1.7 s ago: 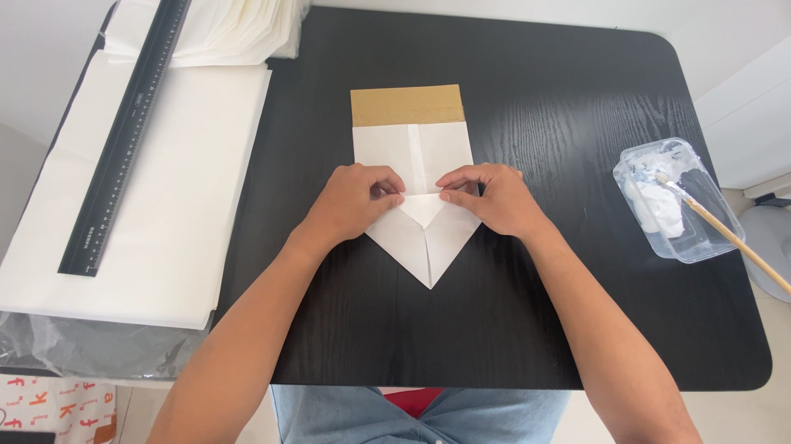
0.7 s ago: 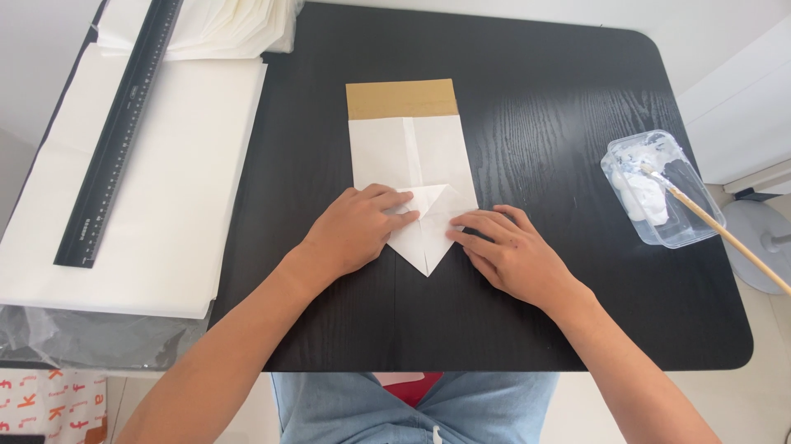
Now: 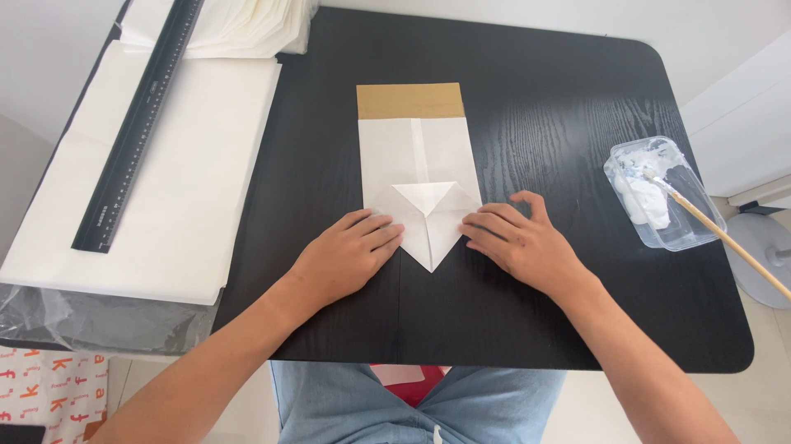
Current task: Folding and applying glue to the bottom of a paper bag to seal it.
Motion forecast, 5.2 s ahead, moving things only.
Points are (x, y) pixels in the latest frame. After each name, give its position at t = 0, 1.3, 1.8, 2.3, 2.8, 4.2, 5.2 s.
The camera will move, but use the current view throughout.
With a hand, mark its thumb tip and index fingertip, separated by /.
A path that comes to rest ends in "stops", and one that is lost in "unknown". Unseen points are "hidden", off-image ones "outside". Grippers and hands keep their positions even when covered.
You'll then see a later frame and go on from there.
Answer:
white paper bag with brown cardboard insert: (419, 169) (429, 291) (433, 174) (429, 160) (423, 163) (423, 167) (419, 170)
left hand: (386, 254)/(396, 244) (392, 386)/(387, 363) (401, 229)/(404, 229) (402, 218)/(403, 212) (399, 228)/(398, 226) (407, 244)/(400, 242) (407, 259)/(401, 249)
right hand: (469, 241)/(465, 231) (471, 371)/(479, 346) (466, 226)/(467, 221) (460, 214)/(461, 211) (458, 226)/(461, 225) (444, 244)/(444, 244) (454, 252)/(447, 244)

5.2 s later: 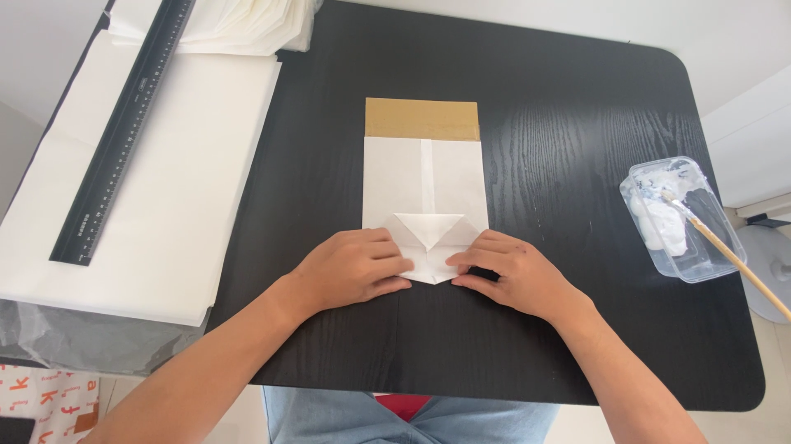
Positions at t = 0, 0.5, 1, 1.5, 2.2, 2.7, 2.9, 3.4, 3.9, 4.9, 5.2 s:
white paper bag with brown cardboard insert: (424, 186) (425, 181) (424, 191) (423, 191) (421, 187) (421, 183) (422, 183) (421, 184) (419, 183) (408, 177) (407, 177)
left hand: (407, 282)/(401, 271) (401, 273)/(391, 273) (406, 285)/(393, 284) (418, 291)/(411, 285) (409, 274)/(398, 272) (404, 257)/(407, 248) (407, 259)/(409, 257) (413, 258)/(416, 246) (413, 262)/(431, 243) (403, 249)/(423, 236) (402, 249)/(422, 237)
right hand: (458, 277)/(451, 268) (459, 265)/(456, 260) (460, 277)/(454, 268) (456, 283)/(451, 281) (460, 269)/(461, 268) (462, 259)/(459, 253) (452, 260)/(441, 251) (441, 265)/(432, 244) (452, 268)/(445, 233) (425, 304)/(453, 262) (434, 301)/(464, 262)

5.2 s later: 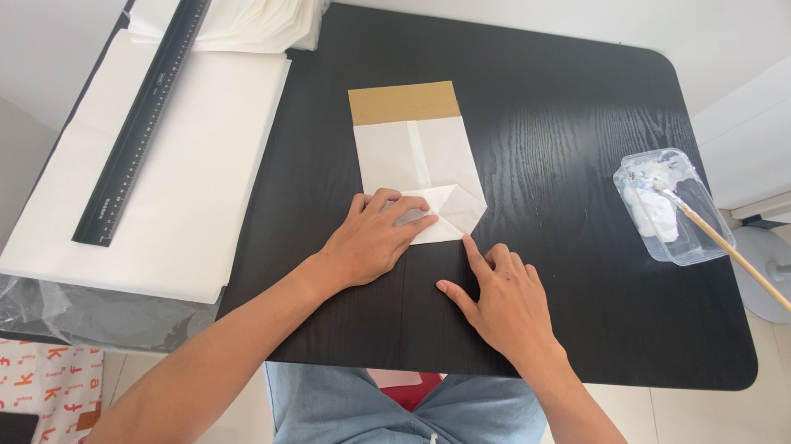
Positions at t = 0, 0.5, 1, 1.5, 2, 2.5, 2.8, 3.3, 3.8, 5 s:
wooden-handled glue brush: (726, 245) (726, 245) (726, 245) (726, 245) (726, 245) (726, 245) (726, 245) (765, 214) (745, 170) (767, 180)
left hand: (410, 233)/(428, 223) (409, 230)/(428, 221) (407, 232)/(429, 220) (404, 230)/(430, 223) (413, 231)/(426, 223) (416, 230)/(426, 206) (407, 232)/(427, 232) stops
right hand: (440, 282)/(468, 247) (443, 280)/(473, 246) (408, 288)/(417, 245) (396, 289)/(408, 248) (427, 281)/(447, 243) (488, 266)/(502, 230) (685, 286)/(680, 306) outside (782, 168)/(772, 170) outside

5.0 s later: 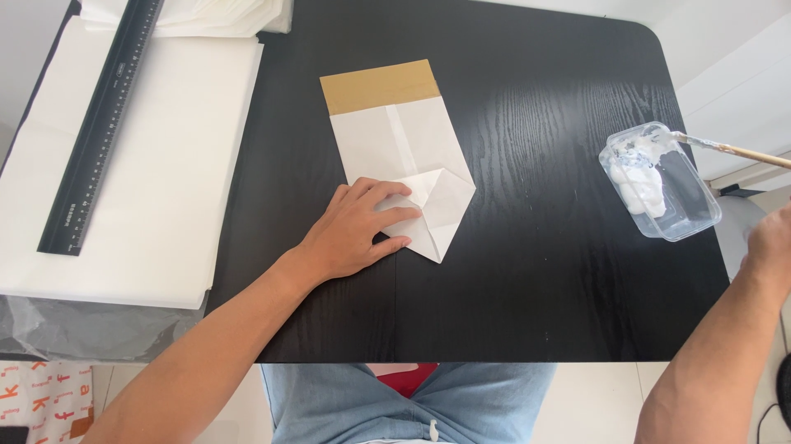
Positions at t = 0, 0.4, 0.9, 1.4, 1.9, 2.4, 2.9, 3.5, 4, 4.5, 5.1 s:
wooden-handled glue brush: (748, 153) (735, 162) (738, 178) (742, 177) (728, 154) (725, 151) (719, 168) (668, 201) (616, 234) (606, 241) (600, 239)
left hand: (407, 238)/(416, 217) (404, 237)/(415, 217) (405, 237)/(415, 217) (405, 237)/(415, 219) (405, 237)/(415, 220) (406, 237)/(416, 219) (404, 239)/(415, 220) (404, 238)/(416, 219) (401, 237)/(430, 234) (391, 233)/(433, 239) (394, 236)/(433, 238)
right hand: (786, 207)/(773, 211) outside/(766, 184) (780, 206)/(769, 193) (783, 191)/(772, 188) (747, 156)/(744, 155) (768, 163)/(753, 159) outside/(760, 202) (739, 200)/(722, 198) (620, 224)/(611, 222) (584, 233)/(574, 235) (577, 234)/(573, 235)

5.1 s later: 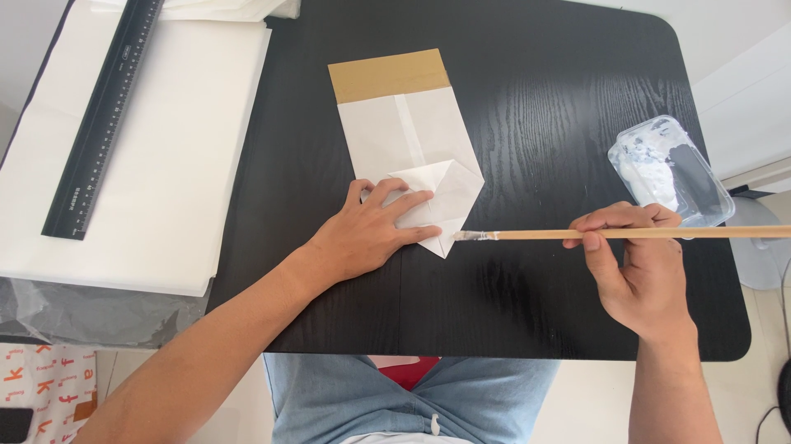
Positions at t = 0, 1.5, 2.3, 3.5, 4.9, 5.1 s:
right hand: (588, 230)/(584, 231) (577, 242)/(572, 241) (578, 237)/(574, 232) (581, 234)/(575, 233) (572, 231)/(570, 231) (570, 233)/(568, 232)

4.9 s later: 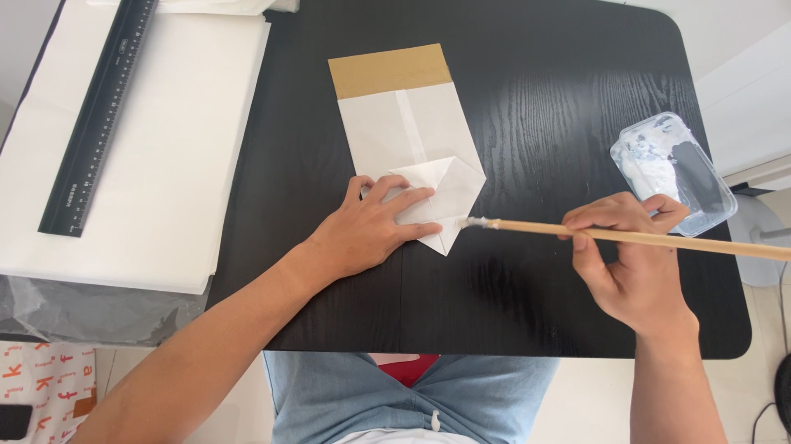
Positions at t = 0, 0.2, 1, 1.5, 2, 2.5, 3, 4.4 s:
wooden-handled glue brush: (630, 237) (630, 239) (626, 248) (589, 237) (584, 241) (586, 244) (583, 244) (760, 144)
left hand: (406, 225)/(440, 230) (407, 226)/(439, 230) (410, 221)/(432, 218) (402, 225)/(429, 213) stops
right hand: (576, 229)/(574, 229) (573, 231)/(572, 230) (580, 244)/(576, 244) (530, 236)/(525, 234) (522, 239)/(519, 237) (537, 244)/(535, 238) (524, 243)/(523, 242) outside/(786, 161)

